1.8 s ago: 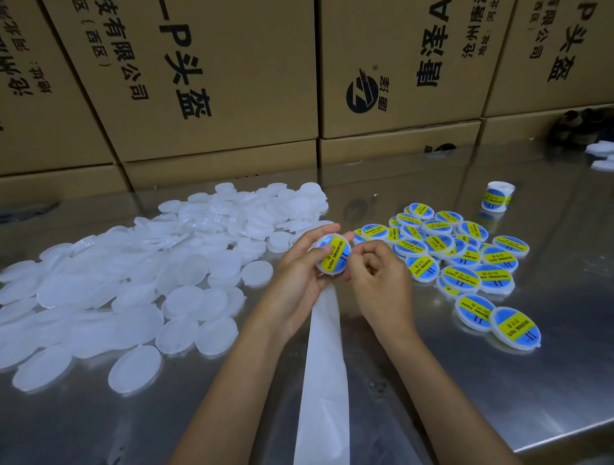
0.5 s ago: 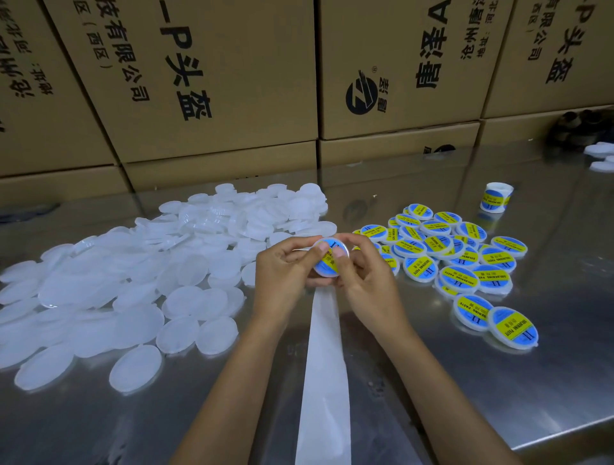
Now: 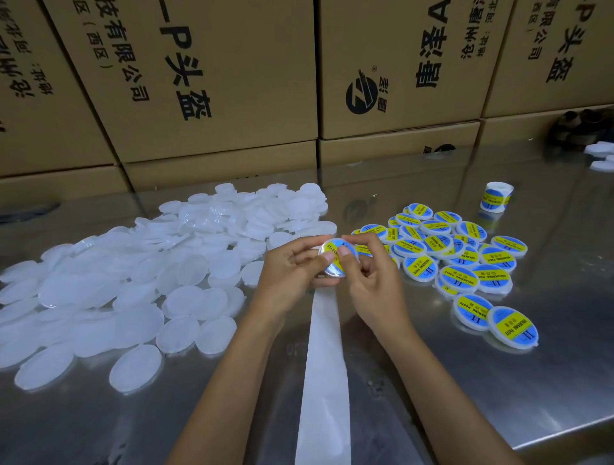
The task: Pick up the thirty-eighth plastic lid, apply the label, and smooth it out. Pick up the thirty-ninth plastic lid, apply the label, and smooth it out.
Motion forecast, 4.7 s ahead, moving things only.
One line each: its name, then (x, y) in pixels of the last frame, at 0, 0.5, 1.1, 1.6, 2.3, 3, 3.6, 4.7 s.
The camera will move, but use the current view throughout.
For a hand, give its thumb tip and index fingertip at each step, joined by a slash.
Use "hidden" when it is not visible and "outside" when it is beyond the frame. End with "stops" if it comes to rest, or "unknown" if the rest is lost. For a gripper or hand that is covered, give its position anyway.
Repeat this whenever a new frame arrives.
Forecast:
white plastic lid with blue-yellow label: (338, 257) (329, 253) (334, 259) (325, 258) (337, 248) (382, 273) stops
white plastic lid: (251, 273) (251, 273) (251, 273) (251, 273) (251, 273) (251, 273) (265, 267) (306, 251)
label roll with trailing backing strip: (325, 321) (325, 321) (325, 321) (325, 321) (325, 321) (338, 312) (323, 314) (318, 318)
left hand: (331, 254)/(333, 240) (327, 253)/(321, 238) (331, 254)/(323, 245) (326, 247)/(320, 244) (306, 241)/(307, 232) (304, 274)/(309, 237) (258, 273)/(259, 269) (310, 255)/(312, 244)
right hand: (341, 249)/(341, 247) (333, 248)/(333, 238) (343, 247)/(338, 250) (329, 263)/(323, 243) (348, 250)/(347, 239) (349, 265)/(345, 238) (328, 283)/(310, 268) (316, 298)/(327, 272)

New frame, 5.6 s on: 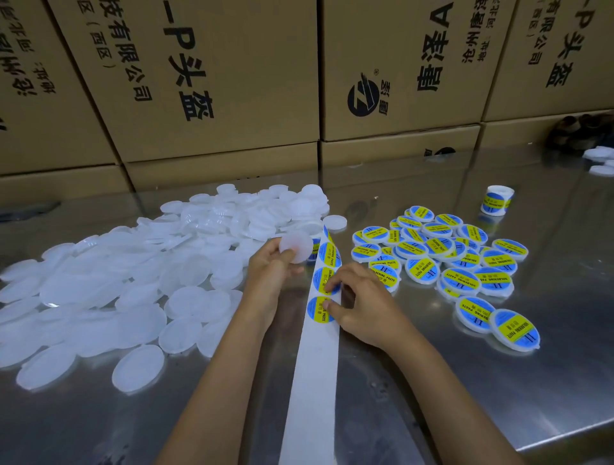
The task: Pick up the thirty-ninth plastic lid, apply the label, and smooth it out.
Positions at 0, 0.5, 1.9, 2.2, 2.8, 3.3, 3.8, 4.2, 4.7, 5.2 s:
white plastic lid: (296, 246) (312, 263) (311, 264) (312, 265) (313, 262) (308, 260) (314, 259) (311, 260) (316, 259) (344, 255)
round blue-yellow label: (321, 309) (322, 310) (319, 311) (320, 311) (324, 312) (329, 303) (329, 285) (336, 269) (344, 259) (344, 256)
round blue-yellow label: (325, 281) hidden hidden hidden hidden hidden hidden hidden (334, 299) (334, 299)
left hand: (293, 252)/(297, 243) (310, 266)/(316, 258) (311, 265)/(319, 257) (312, 266)/(318, 257) (312, 265)/(318, 255) (305, 262)/(314, 254) (311, 259)/(317, 252) (310, 260)/(318, 255) (304, 256)/(317, 251) (322, 248)/(342, 234)
right hand: (324, 302)/(326, 289) (323, 301)/(321, 285) (322, 299)/(323, 288) (324, 291)/(325, 291) (325, 294)/(329, 292) (323, 296)/(333, 291) (331, 276)/(331, 271) (339, 258)/(347, 260) (338, 261)/(352, 254) (337, 257)/(353, 248)

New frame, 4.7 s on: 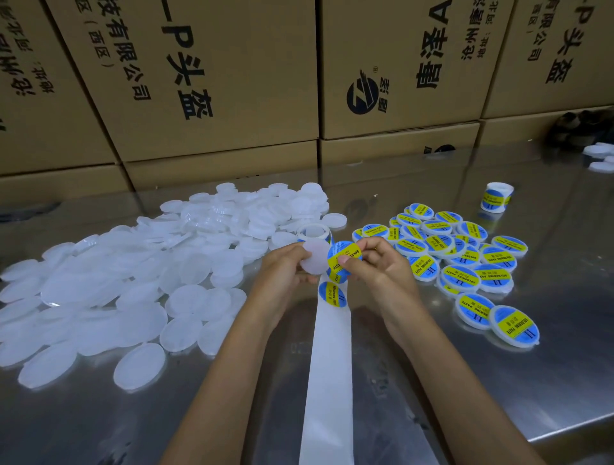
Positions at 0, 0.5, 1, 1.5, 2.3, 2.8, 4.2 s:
white plastic lid: (316, 256) (341, 253) (347, 255) (340, 247) (335, 251) (338, 253) (329, 256)
round blue-yellow label: (343, 256) (344, 253) (349, 254) (340, 247) (335, 251) (338, 253) (329, 256)
left hand: (304, 254)/(317, 248) (322, 245)/(342, 232) (328, 251)/(347, 233) (329, 249)/(340, 224) (330, 249)/(330, 232) (346, 259)/(331, 239) (322, 233)/(326, 242)
right hand: (338, 258)/(351, 252) (337, 255)/(353, 245) (341, 254)/(356, 246) (336, 251)/(358, 269) (332, 253)/(357, 276) (358, 244)/(360, 274) (338, 251)/(355, 278)

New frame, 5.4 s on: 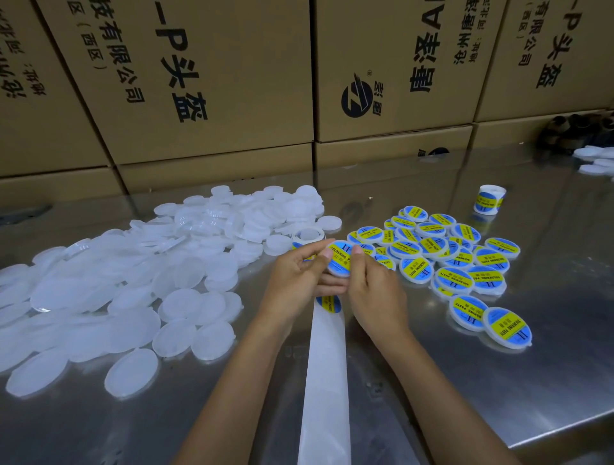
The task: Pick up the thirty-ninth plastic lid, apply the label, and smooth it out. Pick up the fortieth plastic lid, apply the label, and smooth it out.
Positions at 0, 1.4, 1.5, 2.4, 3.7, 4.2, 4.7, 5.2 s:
white plastic lid: (341, 258) (380, 257) stops
white plastic lid: (222, 284) hidden hidden hidden (293, 264) (296, 267) (323, 263) (330, 262)
label roll with trailing backing strip: (328, 321) (328, 321) (328, 321) (321, 319) (316, 322) (335, 321) stops
round blue-yellow label: (341, 258) (380, 255) stops
round blue-yellow label: (329, 303) (329, 303) (329, 303) (323, 304) (315, 305) (331, 268) (334, 264) (333, 263)
left hand: (330, 251)/(341, 241) (254, 265)/(258, 253) (251, 280)/(245, 264) (258, 261)/(248, 244) (283, 244)/(308, 249) (284, 246)/(310, 251) (304, 239)/(333, 237) (311, 253)/(338, 239)
right hand: (357, 247)/(354, 281) (367, 262)/(359, 260) (364, 264)/(356, 260) (311, 304)/(320, 268) (314, 299)/(313, 290) (328, 268)/(339, 260) (325, 267)/(341, 254) (324, 267)/(342, 253)

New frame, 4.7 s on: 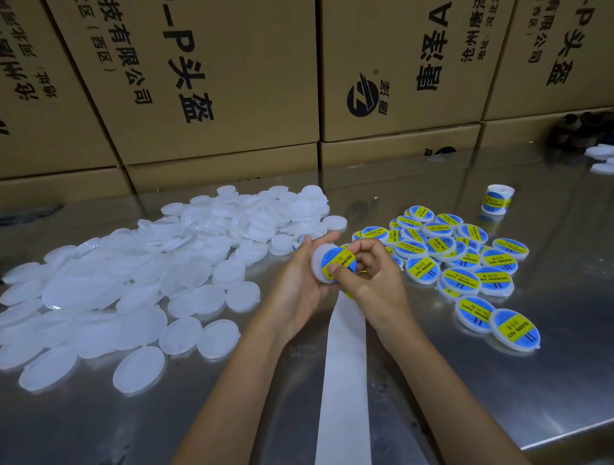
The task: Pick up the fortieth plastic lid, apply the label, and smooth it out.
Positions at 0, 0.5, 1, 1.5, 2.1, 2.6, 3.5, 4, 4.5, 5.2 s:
white plastic lid: (327, 263) (335, 262) (335, 263) (328, 253) (340, 261) (330, 259) (328, 265) (340, 259) (338, 258) (330, 256)
round blue-yellow label: (339, 264) (338, 263) (337, 264) (327, 253) (340, 261) (330, 259) (329, 264) (340, 259) (338, 258) (330, 256)
left hand: (308, 239)/(338, 237) (316, 253)/(343, 239) (324, 252)/(345, 241) (322, 245)/(340, 233) (343, 266)/(346, 243) (321, 242)/(325, 241) (320, 239)/(308, 260) (344, 277)/(336, 241) (330, 248)/(324, 249) (326, 245)/(309, 253)
right hand: (329, 267)/(345, 254) (329, 266)/(346, 253) (326, 265)/(345, 254) (318, 266)/(353, 268) (361, 246)/(366, 281) (328, 260)/(345, 288) (333, 257)/(341, 288) (355, 243)/(342, 272) (350, 250)/(344, 277) (325, 258)/(340, 279)

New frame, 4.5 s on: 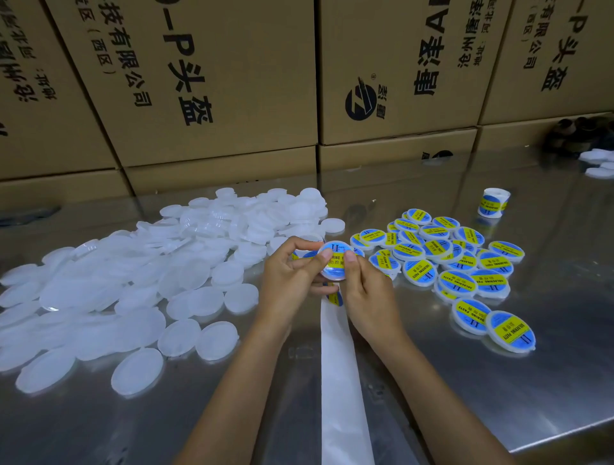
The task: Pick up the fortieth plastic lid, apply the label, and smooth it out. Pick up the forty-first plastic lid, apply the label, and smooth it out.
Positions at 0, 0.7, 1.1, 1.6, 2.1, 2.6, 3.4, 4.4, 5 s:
white plastic lid: (336, 260) (328, 258) (332, 260) (331, 260) (374, 244) (387, 260) (407, 267) (426, 316) (426, 316)
white plastic lid: (241, 298) (241, 298) (241, 298) (241, 298) (241, 298) (233, 300) (281, 278) (295, 298) (297, 295)
label roll with trailing backing strip: (335, 321) (335, 321) (335, 321) (335, 321) (335, 321) (335, 321) (335, 321) (319, 320) (324, 318)
round blue-yellow label: (336, 260) (328, 258) (332, 260) (331, 260) (374, 244) (387, 260) (407, 267) (426, 314) (426, 314)
left hand: (328, 250)/(323, 251) (324, 247)/(308, 255) (324, 243)/(310, 256) (329, 256)/(311, 255) (306, 264)/(312, 240) (276, 273)/(277, 265) (289, 281)/(276, 257) (316, 271)/(313, 286) (318, 267)/(316, 281)
right hand: (348, 252)/(342, 279) (323, 260)/(338, 281) (341, 257)/(346, 286) (342, 254)/(350, 288) (374, 246)/(367, 276) (385, 259)/(379, 260) (402, 265)/(424, 254) (314, 299)/(322, 262) (319, 293)/(323, 274)

